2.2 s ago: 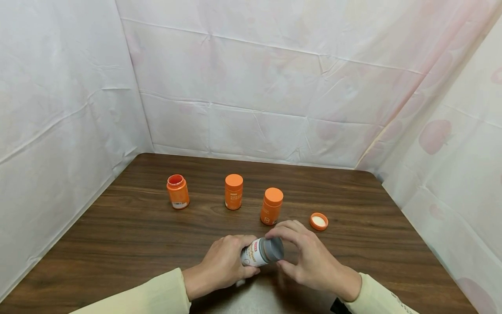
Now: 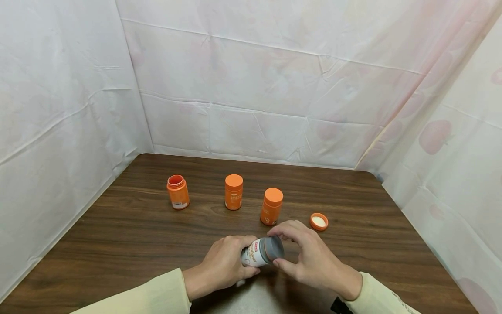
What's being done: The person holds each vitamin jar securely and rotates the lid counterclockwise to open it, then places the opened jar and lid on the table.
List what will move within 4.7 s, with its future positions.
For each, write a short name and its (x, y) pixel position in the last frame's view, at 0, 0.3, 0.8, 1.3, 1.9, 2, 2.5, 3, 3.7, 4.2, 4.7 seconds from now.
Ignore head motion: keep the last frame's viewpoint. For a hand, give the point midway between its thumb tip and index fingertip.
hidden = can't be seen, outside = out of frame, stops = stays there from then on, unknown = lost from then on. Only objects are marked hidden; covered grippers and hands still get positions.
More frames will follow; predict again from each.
gray lid with orange inner rim: (274, 248) (274, 249) (274, 247) (273, 245) (274, 246) (273, 247) (274, 248) (275, 248) (280, 245) (287, 244) (292, 245)
right hand: (270, 251) (271, 253) (268, 250) (270, 246) (268, 251) (268, 251) (271, 253) (272, 254) (279, 251) (286, 249) (293, 249)

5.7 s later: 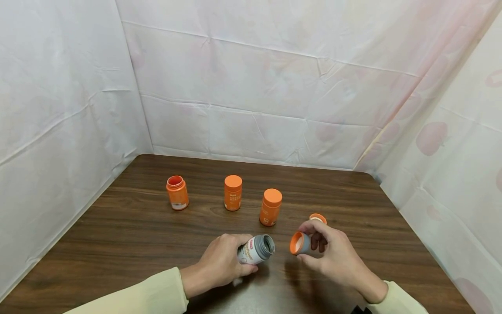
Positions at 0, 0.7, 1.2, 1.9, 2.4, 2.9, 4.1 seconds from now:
gray vitamin jar with white label: (255, 250) (246, 242) (241, 239) (235, 235) (225, 231) (219, 227) (209, 225)
gray lid with orange inner rim: (300, 243) (306, 241) (316, 236) (331, 226) (335, 221) (339, 220) (337, 226)
left hand: (258, 261) (251, 253) (246, 249) (239, 244) (229, 239) (223, 235) (213, 232)
right hand: (298, 248) (308, 247) (318, 241) (331, 229) (337, 223) (341, 222) (341, 230)

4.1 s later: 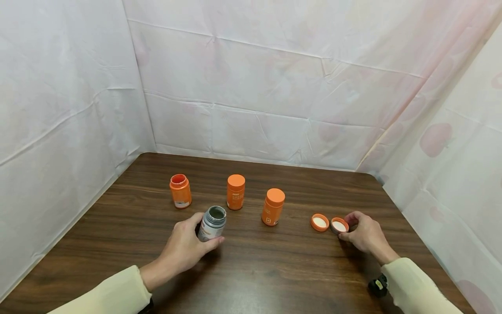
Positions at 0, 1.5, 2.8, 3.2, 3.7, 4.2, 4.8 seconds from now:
gray vitamin jar with white label: (212, 224) (190, 210) (175, 209) stops
left hand: (216, 231) (190, 215) (175, 214) (177, 200) (190, 195) (208, 198) (222, 201)
right hand: (344, 231) (317, 226) (307, 238) (308, 239) (307, 239) (302, 243) (298, 247)

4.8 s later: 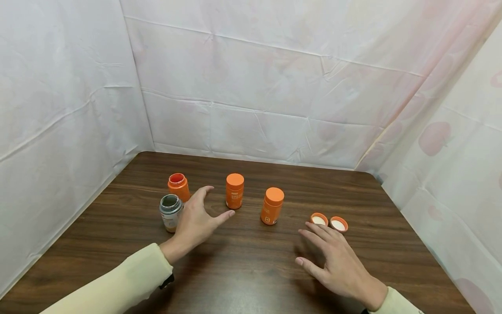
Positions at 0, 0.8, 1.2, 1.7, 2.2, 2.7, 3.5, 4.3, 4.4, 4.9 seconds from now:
orange vitamin jar: (235, 195) (235, 195) (235, 195) (235, 195) (234, 194) (234, 194) (234, 197) (235, 205) (234, 208) (235, 214)
orange screw lid: (235, 180) (235, 180) (235, 180) (235, 180) (235, 180) (235, 180) (235, 182) (237, 190) (237, 192) (240, 198)
left hand: (221, 201) (226, 197) (228, 194) (231, 192) (232, 190) (234, 190) (234, 192) (236, 201) (236, 203) (237, 210)

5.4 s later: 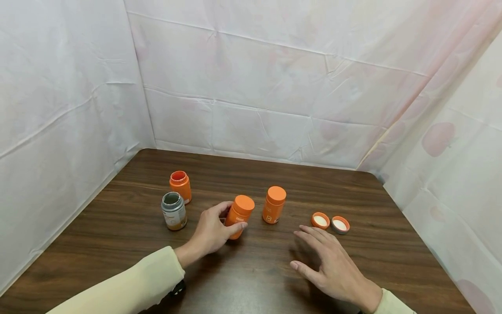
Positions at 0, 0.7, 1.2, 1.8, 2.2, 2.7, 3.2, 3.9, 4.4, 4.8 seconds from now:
orange vitamin jar: (237, 220) (240, 228) (244, 232) (247, 236) (249, 239) (252, 242) (255, 248) (258, 253) stops
orange screw lid: (244, 204) (250, 216) (255, 222) (260, 228) (262, 231) (266, 235) (271, 242) (276, 247) stops
left hand: (240, 215) (244, 227) (249, 232) (252, 237) (254, 240) (258, 246) (262, 251) (267, 257) stops
right hand: (292, 249) (291, 248) (289, 246) (287, 244) (287, 243) (286, 243) (282, 244) (276, 248) stops

